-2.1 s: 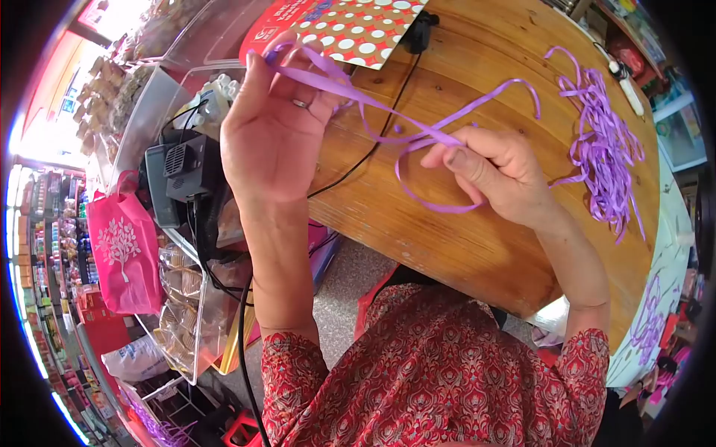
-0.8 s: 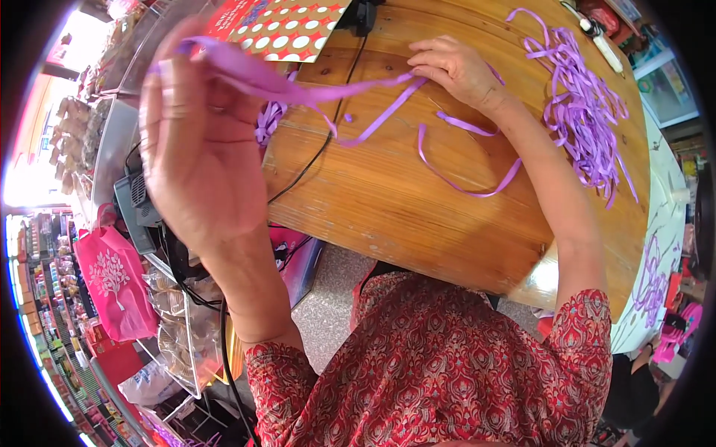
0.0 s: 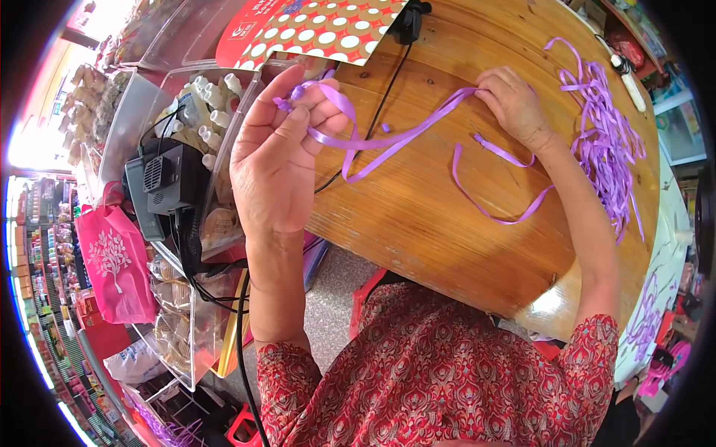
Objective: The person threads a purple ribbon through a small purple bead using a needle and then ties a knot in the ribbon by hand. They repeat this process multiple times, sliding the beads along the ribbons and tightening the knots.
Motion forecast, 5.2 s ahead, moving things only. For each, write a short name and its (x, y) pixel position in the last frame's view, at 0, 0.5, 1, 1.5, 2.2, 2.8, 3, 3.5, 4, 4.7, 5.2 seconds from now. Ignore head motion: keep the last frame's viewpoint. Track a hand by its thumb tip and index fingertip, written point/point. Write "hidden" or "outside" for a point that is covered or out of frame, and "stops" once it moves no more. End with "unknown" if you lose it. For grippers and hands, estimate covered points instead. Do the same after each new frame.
purple ribbon with beads: (369, 168) (382, 168) (481, 100) (583, 121) (456, 90) (274, 107) (270, 130) (295, 91) (304, 106) stops
purple ribbon with beads: (403, 136) (375, 155) (457, 138) (482, 153) (437, 142) (430, 138) (431, 136) (387, 174) (387, 174) (384, 169) (434, 131)
left hand: (293, 105)/(296, 71) (317, 86)/(328, 55) (227, 18)/outside (221, 40)/outside (431, 216)/(445, 196) (400, 218)/(414, 204) (411, 216)/(419, 207) (408, 221)/(418, 210) (410, 226)/(419, 215) (402, 209)/(413, 198) (436, 191)/(446, 185)
right hand: (480, 94)/(482, 85) (362, 81)/(351, 54) (431, 3)/(420, 26) unknown

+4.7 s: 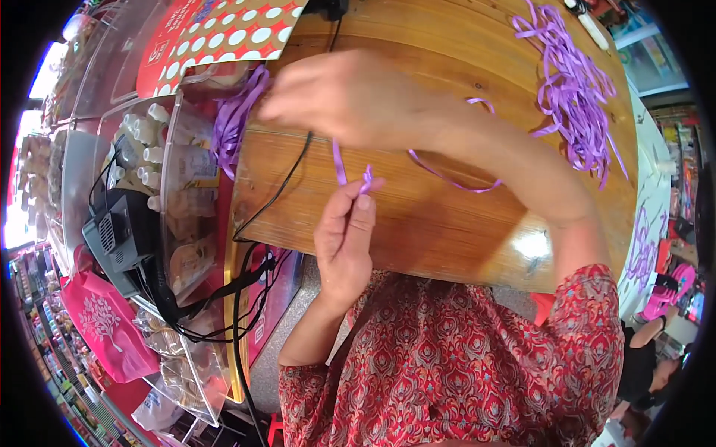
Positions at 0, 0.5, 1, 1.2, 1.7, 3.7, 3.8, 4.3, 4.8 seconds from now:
purple ribbon with beads: (338, 160) (386, 106) (401, 111) (399, 110) (426, 110) (493, 130) (495, 130) (495, 134) (494, 138)
left hand: (367, 200)/(376, 185) (401, 174)/(411, 164) (453, 168)/(455, 154) (454, 164)/(457, 150) (466, 152)/(467, 137) (526, 182)/(532, 175) (531, 182)/(536, 178) (535, 192)/(538, 189) (537, 205)/(539, 198)
right hand: (289, 120)/(278, 115) (449, 124)/(439, 109) (449, 129)/(443, 116) (444, 129)/(438, 119) (514, 128)/(500, 121) (541, 187)/(554, 172) (540, 192)/(553, 173) (545, 201)/(558, 182) (545, 207)/(557, 191)

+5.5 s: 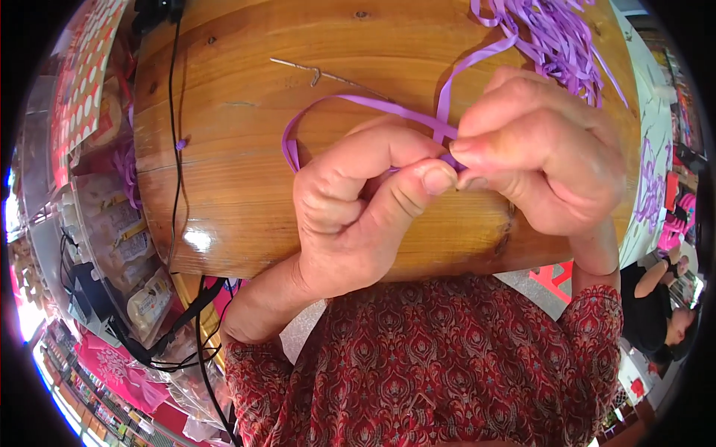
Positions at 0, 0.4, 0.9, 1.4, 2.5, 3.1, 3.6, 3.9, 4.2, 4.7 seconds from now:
purple ribbon with beads: (352, 99) (334, 99) (340, 95) (342, 98) (313, 111) (562, 126) (487, 260) (517, 237) (517, 226) (510, 204)
left hand: (443, 177)/(448, 172) (430, 158)/(438, 143) (435, 158)/(442, 141) (437, 161)/(441, 142) (463, 132)/(463, 85) (535, 135)/(537, 80) (371, 70)/outside (509, 158)/(530, 120) (507, 165)/(522, 136) (505, 162)/(521, 136)
right hand: (460, 188)/(473, 151) (464, 182)/(452, 122) (492, 180)/(470, 105) (491, 153)/(490, 108) (492, 120)/(497, 88) (571, 161)/(535, 134) (559, 201)/(540, 185) (587, 196)/(568, 169) (576, 195)/(573, 169) (550, 162)/(559, 144)

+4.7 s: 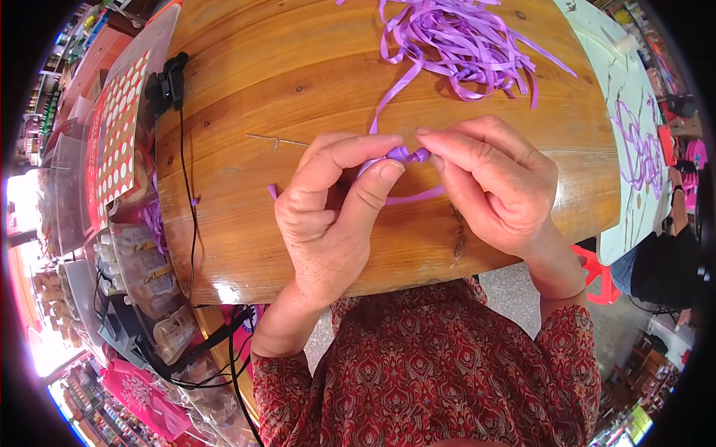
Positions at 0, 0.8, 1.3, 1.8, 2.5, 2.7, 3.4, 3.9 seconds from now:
purple ribbon with beads: (405, 199) (406, 204) (397, 197) (400, 194) (396, 192) (400, 190) (420, 197) (390, 198)
left hand: (392, 167)/(392, 142) (401, 173)/(400, 154) (405, 173)/(403, 152) (411, 177)/(409, 159) (404, 179)/(409, 175) (409, 180)/(411, 179) (423, 209)/(419, 199) (390, 162)/(399, 169)
right hand: (445, 153)/(428, 135) (443, 172)/(437, 147) (445, 168)/(437, 146) (440, 166)/(434, 147) (430, 183)/(432, 162) (430, 187)/(432, 166) (429, 210)/(442, 193) (424, 182)/(417, 149)

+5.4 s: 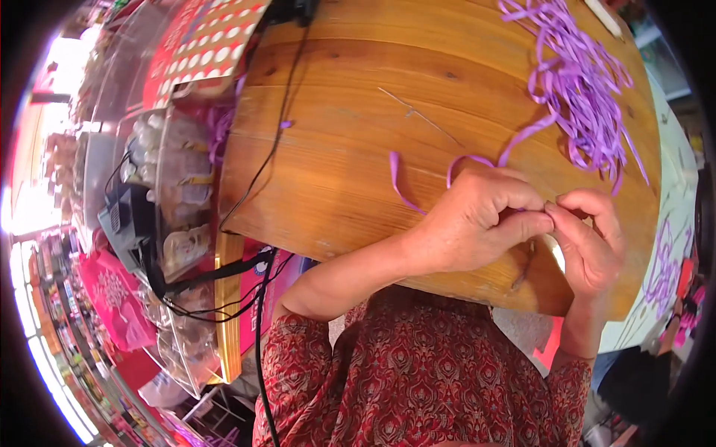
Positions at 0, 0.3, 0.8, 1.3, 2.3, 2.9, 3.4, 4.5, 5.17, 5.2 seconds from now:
purple ribbon with beads: (475, 160) (508, 201) (180, 138) (210, 116) (229, 120) stops
purple ribbon with beads: hidden hidden hidden hidden (566, 30) (632, 24) (588, 154) (498, 201) (527, 195) (528, 192)
left hand: (542, 227)/(538, 223) (521, 209)/(521, 209) (110, 193)/(116, 179) (207, 128)/(199, 121) (355, 91)/(358, 72) (573, 154)/(565, 148) (531, 69)/(574, 82) (586, 236)/(587, 225) (559, 242)/(565, 237) (558, 242)/(565, 236)
right hand: (544, 227)/(554, 200) (470, 248)/(461, 167) (385, 74)/(368, 68) (210, 125)/(206, 122) (571, 37)/(571, 31) (648, 66)/(639, 39) (611, 205)/(615, 180) (590, 269)/(602, 253) (578, 274)/(580, 263) (578, 279)/(578, 269)

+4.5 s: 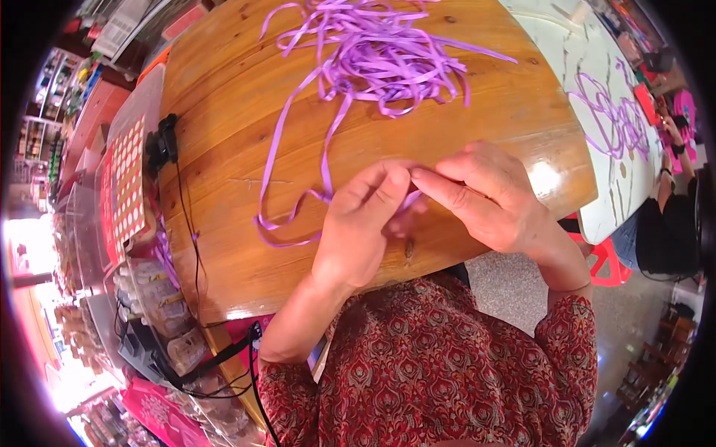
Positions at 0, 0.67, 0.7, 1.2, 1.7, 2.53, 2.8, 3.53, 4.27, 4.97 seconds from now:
purple ribbon with beads: (280, 218) (297, 199) (300, 195) (329, 194) (288, 204) (279, 214) (279, 214) (282, 207) stops
left hand: (408, 177)/(414, 165) (412, 197)/(413, 189) (412, 197)/(414, 188) (399, 181)/(399, 165) (418, 173)/(417, 156) (402, 170)/(404, 172) (396, 164)/(396, 162) (380, 156)/(383, 148) (386, 159)/(388, 151) (390, 159)/(389, 156)
right hand: (446, 200)/(432, 180) (459, 208)/(451, 198) (458, 213)/(449, 205) (439, 188)/(422, 165) (435, 169)/(427, 147) (425, 176)/(401, 152) (414, 168)/(409, 143) (412, 162)/(400, 143) (411, 153)/(409, 151) (408, 157)/(405, 151)

